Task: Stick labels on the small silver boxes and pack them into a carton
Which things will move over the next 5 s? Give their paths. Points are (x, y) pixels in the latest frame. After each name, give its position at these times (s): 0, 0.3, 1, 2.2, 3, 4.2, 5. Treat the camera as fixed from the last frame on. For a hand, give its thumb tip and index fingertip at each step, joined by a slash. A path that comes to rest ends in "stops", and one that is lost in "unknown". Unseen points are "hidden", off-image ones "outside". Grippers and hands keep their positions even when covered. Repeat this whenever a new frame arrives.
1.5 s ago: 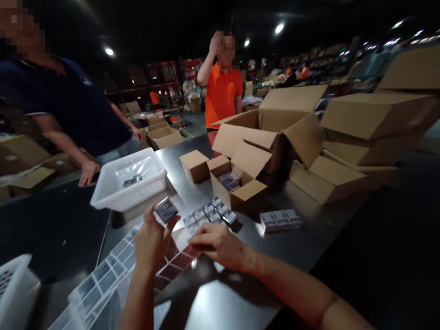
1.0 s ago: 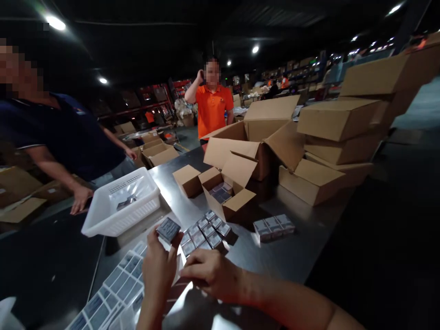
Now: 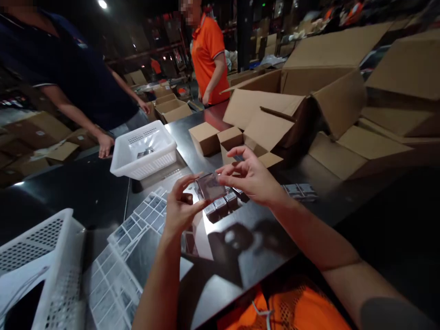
small silver box: (210, 187) (210, 189) (209, 190) (227, 212) (253, 150) (247, 150) hidden
label sheet with white backing: (196, 238) (197, 238) (198, 239) (195, 254) (204, 226) (197, 223) (194, 213)
left hand: (212, 199)/(196, 179) (213, 201)/(199, 180) (215, 201)/(199, 181) (229, 224)/(224, 195) (217, 203)/(218, 186) (211, 195)/(209, 183) (178, 180)/(176, 169)
right hand: (217, 179)/(228, 158) (213, 181)/(225, 160) (215, 182)/(226, 161) (235, 213)/(221, 185) (257, 150)/(254, 150) (240, 153)/(238, 148) (196, 213)/(192, 197)

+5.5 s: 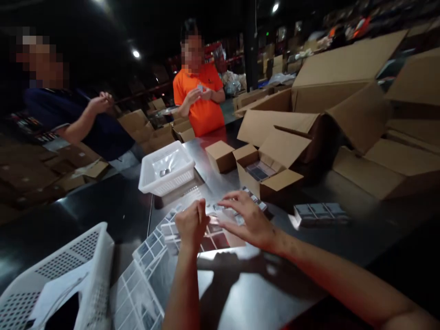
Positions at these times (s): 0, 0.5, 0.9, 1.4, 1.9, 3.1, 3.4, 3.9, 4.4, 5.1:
small silver box: (339, 213) (339, 213) (339, 213) hidden hidden (232, 210) (233, 213) (233, 214) (207, 194) (200, 195)
label sheet with white backing: (214, 236) (218, 233) (226, 243) (231, 254) (223, 254) (237, 241) (239, 240) (240, 239) (226, 230) (216, 233)
small dark label: hidden hidden (263, 252) (333, 222) (291, 191) (240, 204) (240, 207) (241, 207) (210, 194) (202, 193)
left hand: (198, 199)/(201, 214) (208, 202)/(210, 215) (218, 200)/(217, 214) (217, 204)/(216, 225) (218, 206)/(211, 225) (227, 214)/(228, 198) (228, 213)/(230, 199) (229, 214)/(231, 199) (215, 202)/(202, 192) (211, 200)/(196, 193)
right hand: (222, 221)/(215, 206) (231, 221)/(224, 220) (275, 246)/(274, 247) (336, 213)/(334, 204) (307, 225)/(293, 193) (245, 206)/(245, 188) (244, 206)/(247, 188) (244, 206)/(249, 189) (235, 233)/(234, 212) (242, 237)/(240, 239)

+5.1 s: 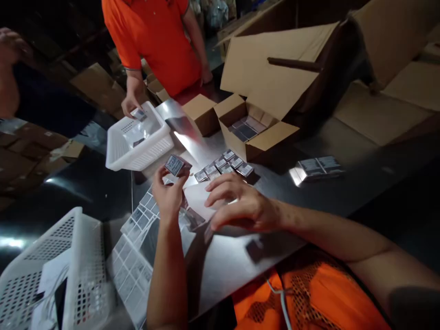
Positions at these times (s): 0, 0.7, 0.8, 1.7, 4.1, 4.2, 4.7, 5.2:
small silver box: (177, 166) (220, 181) (220, 181) (221, 181) (249, 136) (250, 138) (249, 137) (247, 136)
label sheet with white backing: (197, 205) (232, 234) (232, 234) (234, 233) hidden hidden (199, 219) (195, 228)
small dark label: (209, 233) (224, 179) (224, 179) (223, 180) hidden hidden hidden hidden
left hand: (187, 171)/(169, 165) (230, 191)/(211, 170) stops
right hand: (216, 217)/(214, 219) (228, 177)/(234, 152) (229, 177)/(235, 152) (229, 175)/(238, 153) (258, 138)/(244, 139) (257, 139)/(244, 139) (244, 142)/(245, 140) (235, 144)/(235, 140)

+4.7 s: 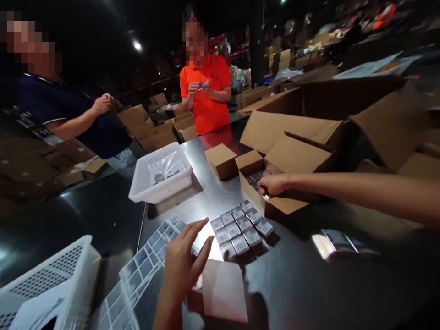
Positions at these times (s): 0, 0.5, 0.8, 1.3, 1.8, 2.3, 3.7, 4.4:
small silver box: (362, 246) (362, 246) (362, 246) (362, 246) (362, 246) (362, 246) (234, 238) (235, 240)
label sheet with white backing: (219, 290) (214, 302) (228, 283) (223, 263) (233, 270) (241, 285) (256, 310) (257, 308)
small dark label: hidden hidden hidden hidden hidden (281, 270) (248, 255) (249, 255)
left hand: (206, 236)/(208, 222) (201, 237)/(200, 222) (196, 231)/(197, 213) (192, 224)/(196, 226) (215, 229)/(216, 236) (222, 230)/(218, 237) (229, 250)/(231, 233) (230, 252)/(233, 236)
right hand: (260, 197)/(261, 194) (253, 200)/(253, 195) (220, 259)/(220, 235) (224, 255)/(216, 238) (240, 260)/(235, 249) (301, 289)/(290, 266) (256, 254)/(257, 219) (252, 253)/(259, 218)

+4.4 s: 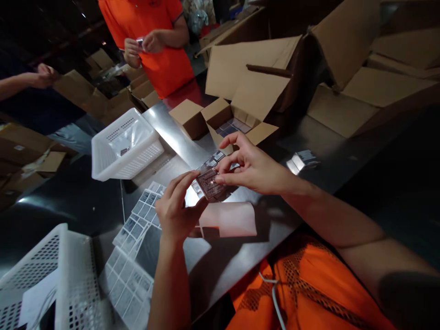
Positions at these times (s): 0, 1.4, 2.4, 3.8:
small silver box: (212, 184) (159, 167) (186, 168) (207, 181)
label sheet with white backing: (225, 220) (187, 213) (204, 210) (235, 226)
small dark label: (213, 183) (158, 166) hidden hidden
small dark label: hidden hidden (215, 245) (209, 180)
left hand: (202, 190)/(198, 173) (170, 176)/(141, 169) (191, 179)/(177, 166) (211, 190)/(191, 169)
right hand: (215, 180)/(220, 150) (196, 219)/(184, 204) (227, 233)/(225, 234) (211, 176)/(220, 148)

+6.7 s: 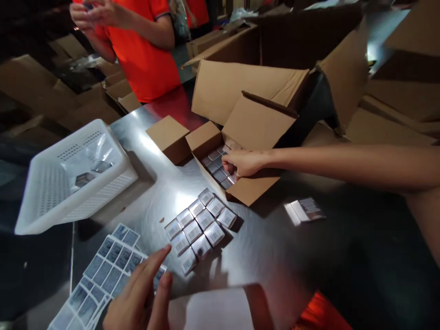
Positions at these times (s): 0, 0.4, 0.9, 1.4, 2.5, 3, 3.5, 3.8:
small silver box: (311, 209) (311, 209) (311, 209) hidden (261, 280) (248, 309) (222, 273) (216, 298)
label sheet with white backing: (210, 310) (180, 299) outside outside outside outside outside outside
small dark label: hidden hidden outside outside (313, 226) (305, 272) outside outside
left hand: (162, 272)/(163, 251) (125, 267)/(131, 243) (141, 304)/(152, 257) unknown
right hand: (239, 178)/(228, 173) (175, 289)/(164, 263) (194, 319)/(177, 302) outside (276, 329)/(302, 228) outside/(278, 316) outside/(309, 299) outside/(265, 272)

